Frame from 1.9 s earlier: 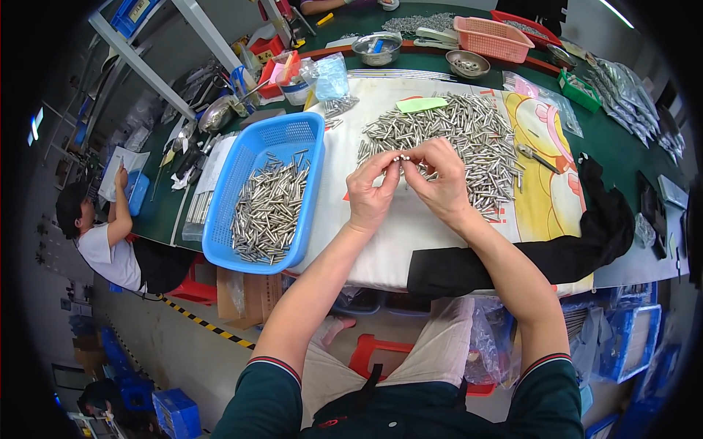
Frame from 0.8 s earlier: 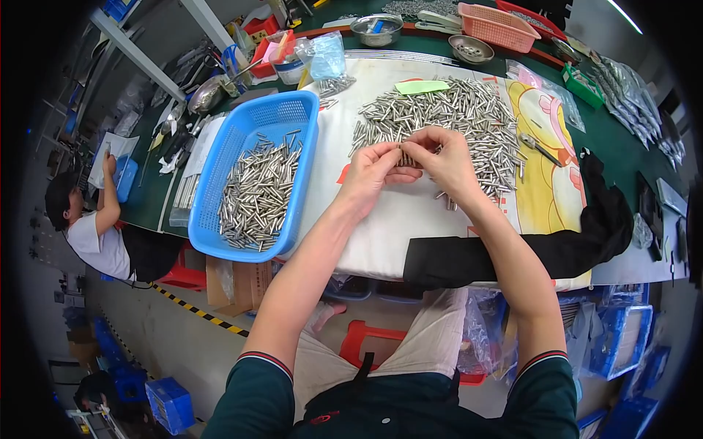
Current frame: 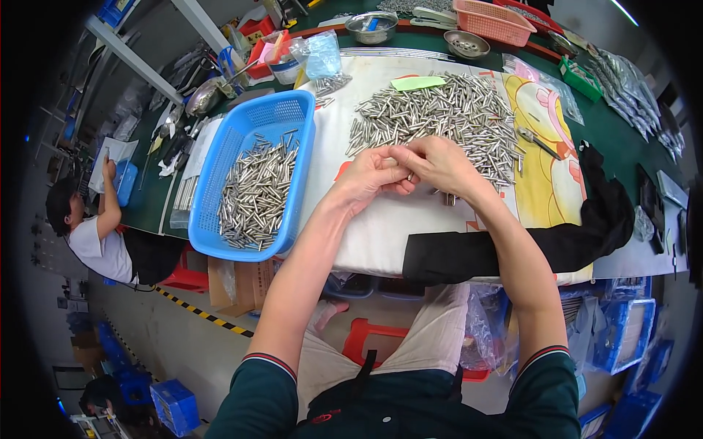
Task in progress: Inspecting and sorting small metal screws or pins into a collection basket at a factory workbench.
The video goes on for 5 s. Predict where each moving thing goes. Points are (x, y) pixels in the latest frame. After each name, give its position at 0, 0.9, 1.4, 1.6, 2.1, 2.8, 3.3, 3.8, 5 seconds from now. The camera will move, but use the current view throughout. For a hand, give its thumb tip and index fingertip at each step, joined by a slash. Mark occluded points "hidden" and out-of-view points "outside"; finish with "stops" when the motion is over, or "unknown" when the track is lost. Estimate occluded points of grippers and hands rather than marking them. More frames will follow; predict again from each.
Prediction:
bunch of metal pins: (410, 176) (443, 134) (425, 143) (406, 160) (407, 167) (407, 169) (388, 139) (384, 148) hidden
left hand: (406, 170)/(414, 157) (386, 144)/(398, 139) (398, 153)/(390, 118) (409, 176)/(417, 143) (411, 183)/(423, 164) (409, 181)/(423, 168) (386, 142)/(394, 131) (393, 149)/(400, 139) (247, 143)/(244, 142)
right hand: (393, 152)/(402, 162) (431, 106)/(445, 150) (411, 121)/(432, 160) (391, 146)/(411, 171) (387, 164)/(405, 178) (387, 161)/(395, 174) (409, 125)/(405, 140) (399, 146)/(402, 138) (437, 113)/(434, 110)

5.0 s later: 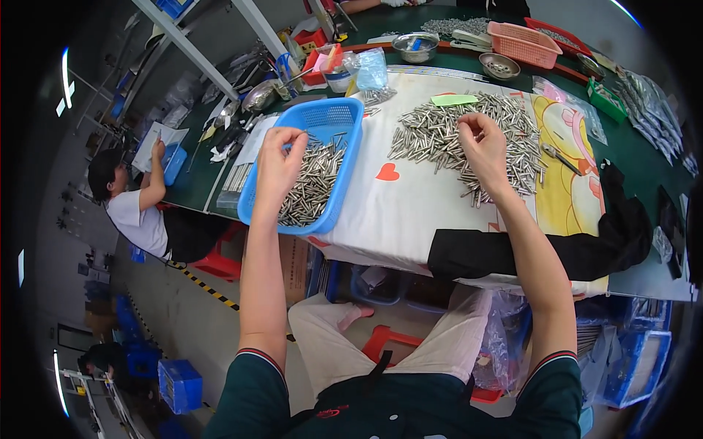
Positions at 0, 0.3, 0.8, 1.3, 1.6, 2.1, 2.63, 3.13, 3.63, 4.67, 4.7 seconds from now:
metal scraper tool with taped handle: (561, 159) (558, 158) (553, 156) (517, 204) (494, 227) (495, 225) (493, 225) (487, 225) stops
left hand: (302, 136)/(300, 136) (288, 152)/(288, 148) (445, 243)/(448, 236) stops
right hand: (465, 126)/(463, 124) (537, 129)/(536, 125) (546, 153)/(549, 151) (525, 185)/(512, 200) (512, 188)/(496, 228) (516, 187)/(499, 228) (515, 187)/(499, 227) (503, 191)/(498, 230) stops

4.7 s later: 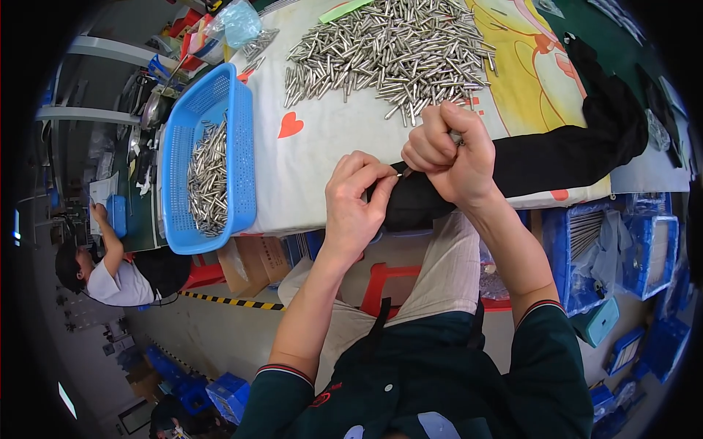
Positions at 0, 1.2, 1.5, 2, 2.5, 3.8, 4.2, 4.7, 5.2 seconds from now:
single metal pin: (398, 176) (394, 176) (380, 163) hidden hidden hidden hidden hidden hidden
metal scraper tool with taped handle: (432, 154) (513, 63) (524, 51) stops
bunch of metal pins: hidden hidden hidden hidden hidden (302, 112) (321, 116) (313, 127) (319, 117)
left hand: (387, 181)/(387, 176) (385, 180)/(383, 176) (371, 167)/(370, 165) (260, 188)/(259, 171) (334, 128)/(321, 108) (302, 113)/(301, 109) (317, 122)/(312, 116) (310, 143)/(307, 141) (310, 142)/(308, 137)
right hand: (442, 99)/(451, 152) (388, 124)/(413, 159) (469, 26)/(478, 31) (412, 22)/(408, 9) (366, 57)/(386, 44) (351, 89)/(354, 81) (335, 109)/(335, 106) (331, 112)/(333, 109) (325, 107)/(328, 107)

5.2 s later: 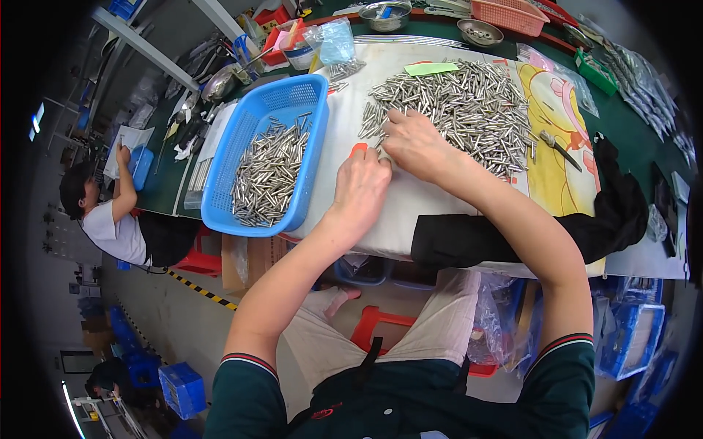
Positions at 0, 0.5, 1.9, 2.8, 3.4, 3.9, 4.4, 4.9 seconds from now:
bunch of metal pins: (383, 157) (396, 134) (401, 142) (396, 142) (397, 142) (400, 139) (398, 146) (400, 154)
left hand: (368, 176)/(369, 172) (391, 140)/(391, 133) (388, 148)/(392, 142) (386, 148)/(390, 141) (389, 148)/(395, 140) (390, 147)/(399, 141) (395, 148)/(403, 145) (397, 153)/(408, 149)
right hand: (391, 150)/(394, 151) (404, 139)/(404, 133) (403, 151)/(401, 139) (399, 151)/(401, 140) (401, 150)/(398, 139) (402, 145)/(402, 134) (399, 148)/(406, 142) (399, 148)/(405, 144)

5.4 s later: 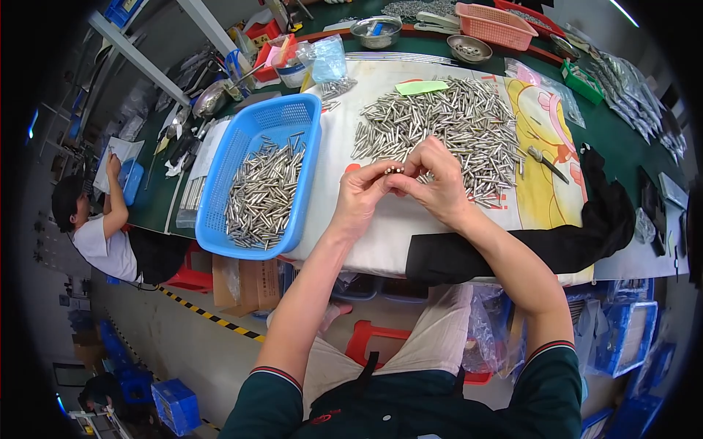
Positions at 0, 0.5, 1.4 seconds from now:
bunch of metal pins: (393, 171) (389, 168) (400, 189)

